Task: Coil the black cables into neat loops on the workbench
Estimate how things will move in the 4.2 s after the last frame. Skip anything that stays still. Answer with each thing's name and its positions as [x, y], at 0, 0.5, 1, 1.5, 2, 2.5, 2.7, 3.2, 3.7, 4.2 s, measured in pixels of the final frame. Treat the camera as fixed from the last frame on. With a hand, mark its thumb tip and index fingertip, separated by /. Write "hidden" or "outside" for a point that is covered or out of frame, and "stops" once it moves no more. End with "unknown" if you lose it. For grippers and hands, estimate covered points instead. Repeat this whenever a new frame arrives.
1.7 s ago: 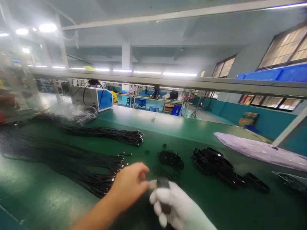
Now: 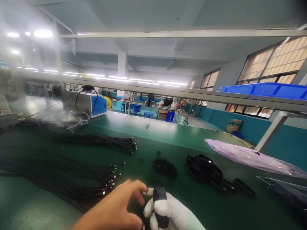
coiled black cable: [161, 206] [147, 211] [165, 211] [158, 207] [151, 207] [149, 204] [146, 206] [145, 201] [141, 206] [148, 205]
left hand: [133, 225]/[147, 195] outside/[143, 211] [147, 209]/[146, 214] [144, 198]/[153, 186] [140, 191]/[147, 191] [140, 191]/[146, 186] [144, 192]/[151, 186] [143, 202]/[140, 202] [132, 198]/[145, 193] [136, 189]/[143, 179]
right hand: [155, 208]/[146, 199] [142, 222]/[140, 189] [156, 213]/[152, 202] [153, 224]/[144, 193] [157, 198]/[140, 199] [153, 185]/[137, 197] [152, 186]/[134, 199] [146, 213]/[138, 197] [142, 225]/[134, 195] [155, 199]/[138, 198]

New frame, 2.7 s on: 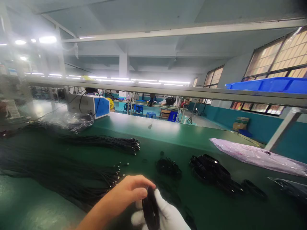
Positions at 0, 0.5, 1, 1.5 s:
left hand: [148, 194]/[155, 188] [148, 204]/[144, 204] [137, 200]/[149, 194] [140, 190]/[147, 180]
right hand: [157, 187]/[139, 201] [151, 215]/[143, 199] [147, 228]/[138, 197] [160, 201]/[142, 200]

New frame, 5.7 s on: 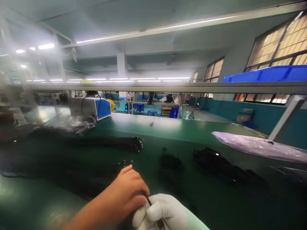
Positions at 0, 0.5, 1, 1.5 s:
black USB cable: [150, 203] [165, 199] [195, 181] [164, 200]
left hand: [142, 194]/[148, 195] [153, 187]/[158, 193] unknown
right hand: [153, 219]/[136, 224] [161, 219]/[152, 229] [185, 161]/[187, 169] [167, 214]/[153, 218]

